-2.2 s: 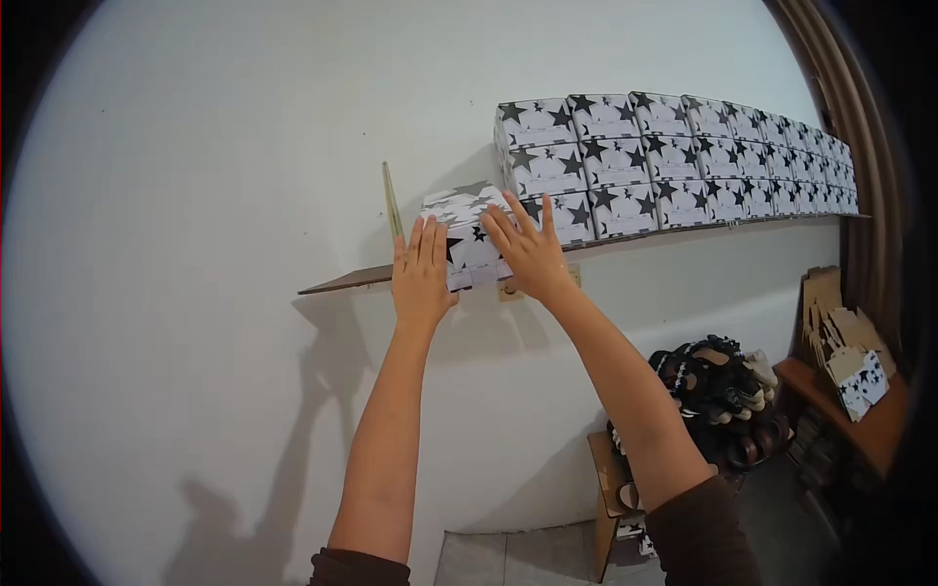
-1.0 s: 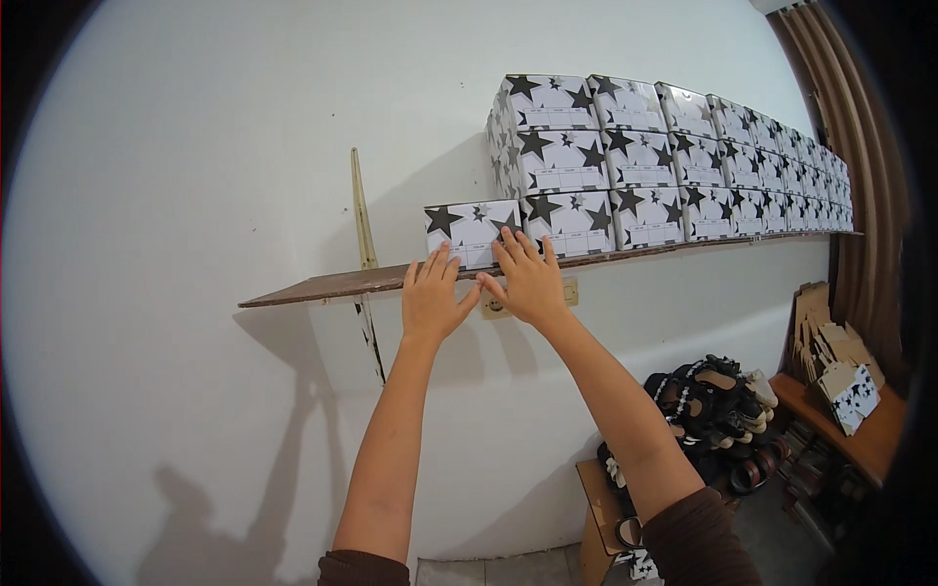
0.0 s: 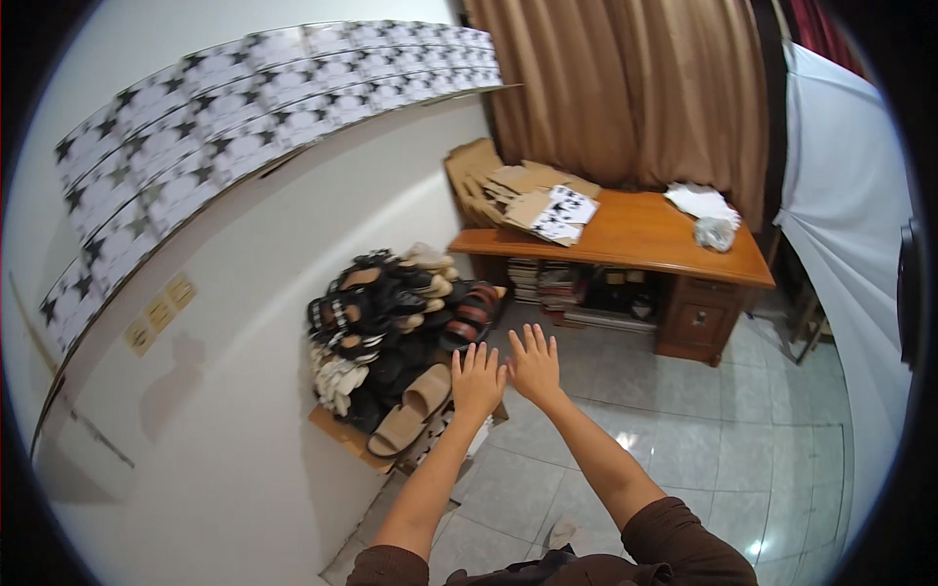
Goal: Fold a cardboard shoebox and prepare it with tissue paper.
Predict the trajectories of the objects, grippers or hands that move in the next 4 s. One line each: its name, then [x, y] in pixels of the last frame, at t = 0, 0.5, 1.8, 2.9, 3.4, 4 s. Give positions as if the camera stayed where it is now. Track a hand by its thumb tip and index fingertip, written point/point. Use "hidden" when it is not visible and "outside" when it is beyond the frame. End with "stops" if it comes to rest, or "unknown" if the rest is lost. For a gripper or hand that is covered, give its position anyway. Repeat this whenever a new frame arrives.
foldable star-patterned cardboard shoebox: [558, 214] [558, 214] [555, 202] [589, 195] [630, 167] [629, 176]
left hand: [503, 368]/[494, 350] [607, 344]/[599, 335] [575, 249]/[570, 244] [591, 216]/[588, 216] [609, 199]/[609, 204] [604, 208]/[606, 213]
right hand: [510, 359]/[514, 331] [627, 338]/[635, 322] [582, 248]/[584, 247] [607, 231]/[608, 238] [656, 189]/[656, 190] [651, 195]/[650, 184]

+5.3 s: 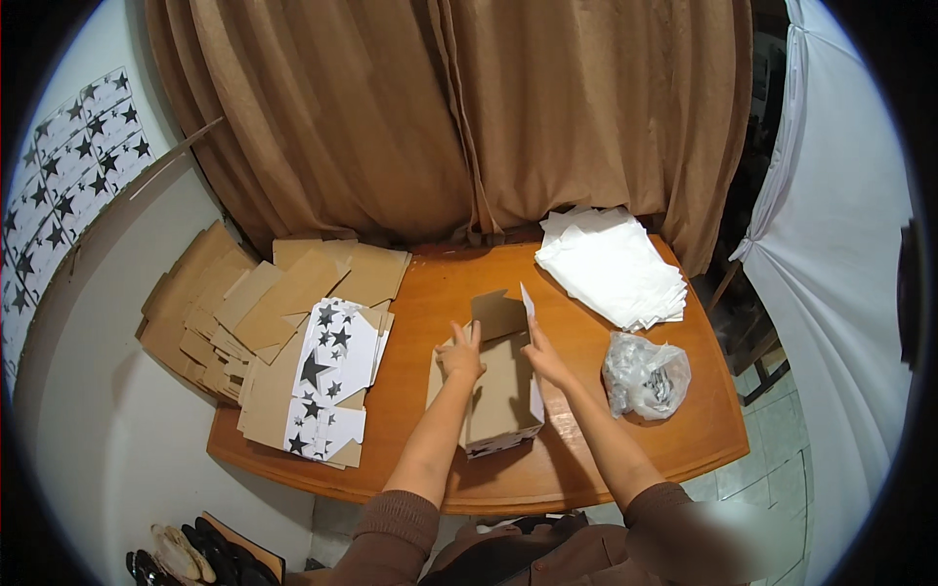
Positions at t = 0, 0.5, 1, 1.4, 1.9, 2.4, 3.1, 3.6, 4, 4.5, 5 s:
foldable star-patterned cardboard shoebox: [495, 384] [503, 378] [484, 392] [478, 395] [480, 389] [481, 392] [486, 392] [485, 388] [487, 388] [503, 388] [499, 387]
left hand: [481, 369]/[479, 327] [478, 352]/[472, 318] [452, 358]/[450, 344] [495, 452]/[493, 430] [465, 429]/[484, 423] [496, 434]/[489, 431] [501, 418]/[491, 422] [492, 421]/[488, 424] [500, 406]/[496, 411] [503, 412]/[497, 414] [508, 401]/[501, 386]
right hand: [525, 349]/[530, 319] [501, 401]/[508, 360] [494, 418]/[495, 377] [500, 414]/[500, 379] [498, 410]/[504, 376] [513, 392]/[526, 370] [522, 396]/[531, 373] [513, 395]/[520, 366] [503, 391]/[518, 362] [535, 381]/[531, 363] [526, 387]/[526, 365]

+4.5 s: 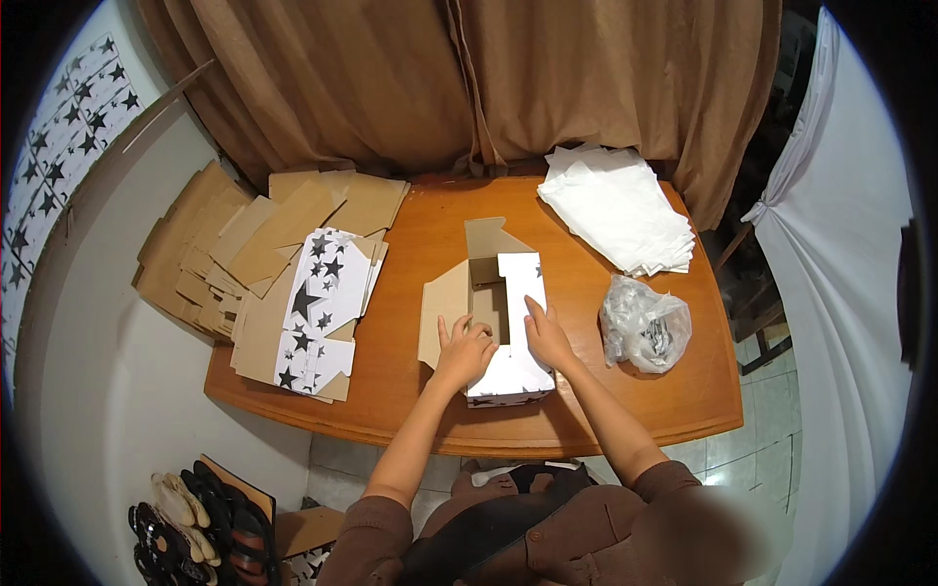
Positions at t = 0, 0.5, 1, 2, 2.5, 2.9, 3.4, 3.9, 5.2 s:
foldable star-patterned cardboard shoebox: [497, 322] [493, 321] [499, 323] [503, 330] [491, 326] [478, 324] [471, 333] [460, 332] [474, 326]
left hand: [495, 348]/[489, 350] [501, 336]/[495, 319] [491, 243]/[505, 216] [488, 299]/[493, 293] [465, 307]/[468, 294] [432, 290]/[419, 273] [406, 353]/[418, 343] [427, 330]/[421, 298] [423, 302]/[418, 298]
right hand: [531, 318]/[529, 299] [521, 323]/[523, 300] [501, 323]/[514, 286] [510, 324]/[519, 287] [501, 325]/[488, 286] [500, 318]/[488, 280] [490, 327]/[480, 306] [522, 342]/[520, 312] [530, 318]/[538, 312]

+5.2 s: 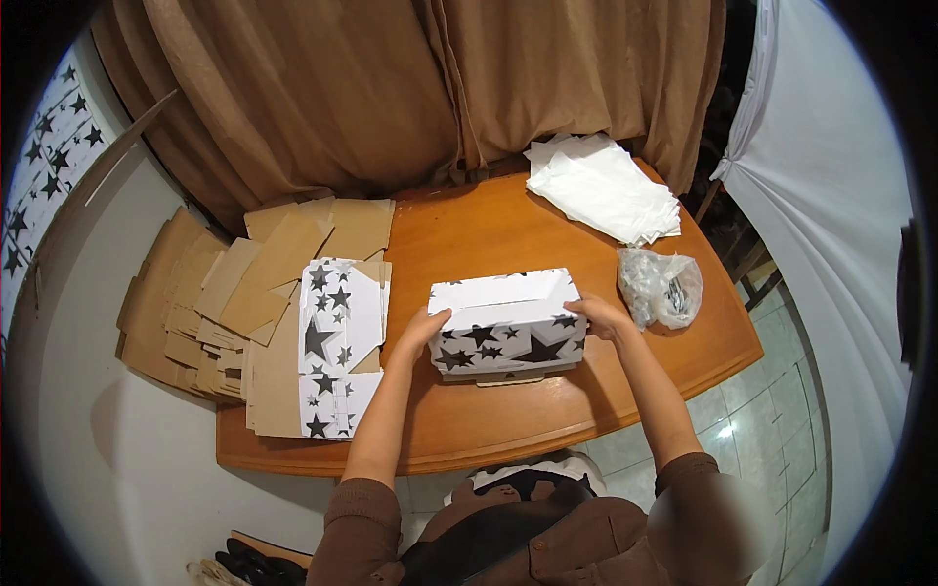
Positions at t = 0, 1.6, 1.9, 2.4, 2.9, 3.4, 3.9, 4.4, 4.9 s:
foldable star-patterned cardboard shoebox: [507, 325] [534, 288] [536, 270] [526, 305] [495, 322] [503, 322] [500, 324] stops
left hand: [452, 312]/[440, 311] [557, 334]/[527, 305] [578, 319]/[537, 294] [473, 333]/[470, 339] [427, 303]/[417, 292] [448, 385]/[440, 376] [455, 384]/[447, 381] [455, 391]/[437, 407] [430, 387]/[426, 399]
right hand: [563, 304]/[564, 299] [588, 250]/[582, 234] [572, 299]/[570, 293] [585, 273]/[575, 269] [497, 375]/[477, 376] [503, 385]/[484, 386] [553, 382]/[562, 379] [433, 337]/[424, 342] [474, 406]/[460, 398]

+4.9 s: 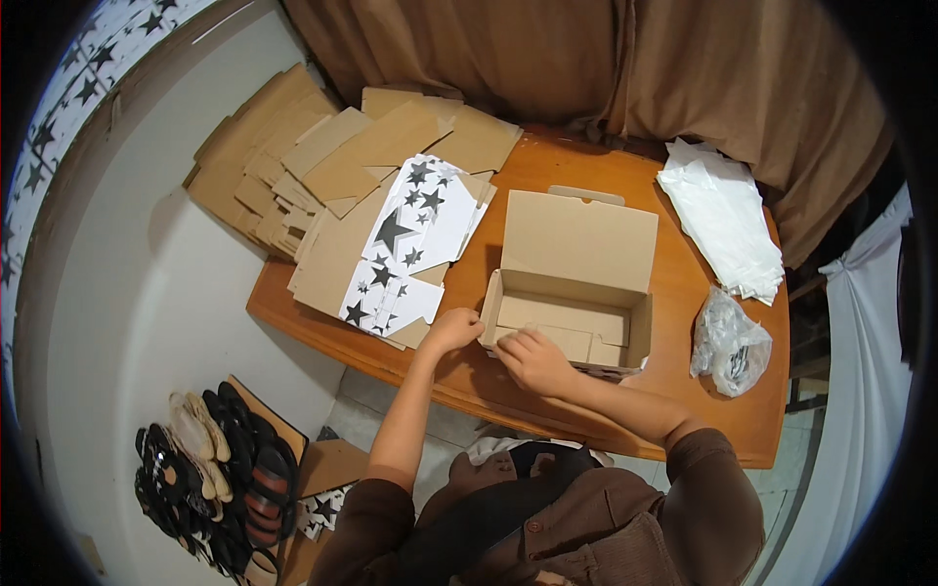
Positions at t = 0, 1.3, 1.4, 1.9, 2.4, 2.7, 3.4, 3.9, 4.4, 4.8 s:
left hand: [480, 323]/[470, 332] [513, 364]/[523, 354] [511, 364]/[523, 355] [618, 395]/[630, 368] [635, 358]/[627, 332] [635, 358]/[630, 337] [635, 369]/[625, 365] [636, 366]/[627, 368] [523, 313]/[513, 294] [496, 330]/[491, 319]
right hand: [511, 363]/[503, 349] [630, 381]/[628, 368] [630, 381]/[626, 369] [663, 370]/[653, 355] [649, 351]/[634, 338] [648, 353]/[634, 338] [643, 354]/[633, 352] [639, 332]/[633, 319] [578, 294]/[571, 287] [512, 274]/[512, 272]

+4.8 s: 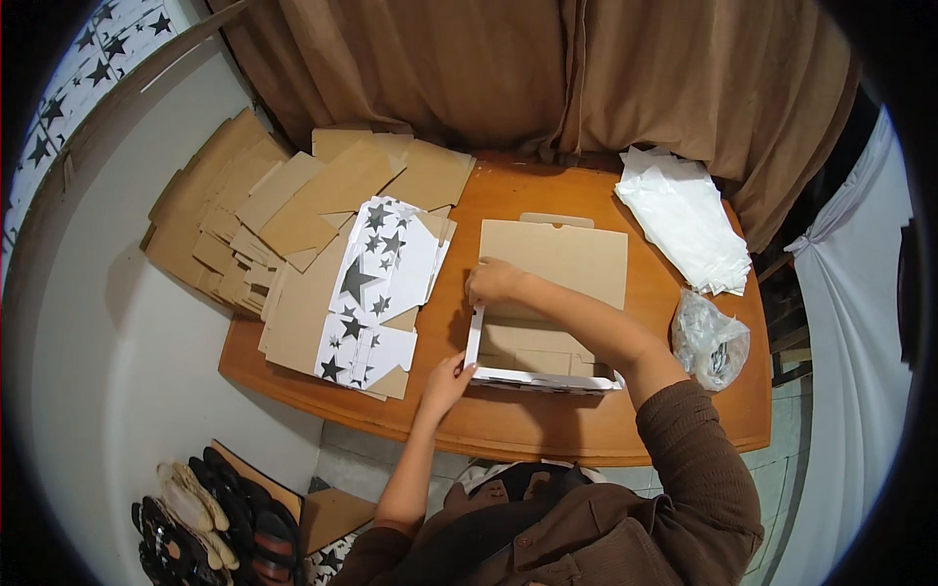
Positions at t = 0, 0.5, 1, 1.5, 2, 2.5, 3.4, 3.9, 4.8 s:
white tissue paper sheet: [684, 220] [684, 220] [684, 220] [684, 220] [691, 216] [685, 218] [693, 208] [552, 279] [540, 315]
left hand: [475, 366]/[467, 355] [475, 367]/[468, 373] [529, 321]/[517, 288] [664, 286]/[665, 268] [666, 275]/[673, 249] [655, 283]/[658, 254] [653, 173]/[655, 171] [462, 330]/[468, 324] [537, 356]/[539, 297]
right hand: [482, 307]/[481, 306] [479, 304]/[481, 305] [520, 308]/[513, 297] [667, 290]/[673, 269] [676, 282]/[677, 276] [675, 277]/[674, 272] [769, 218]/[772, 218] [635, 342]/[632, 339] [549, 340]/[547, 298]

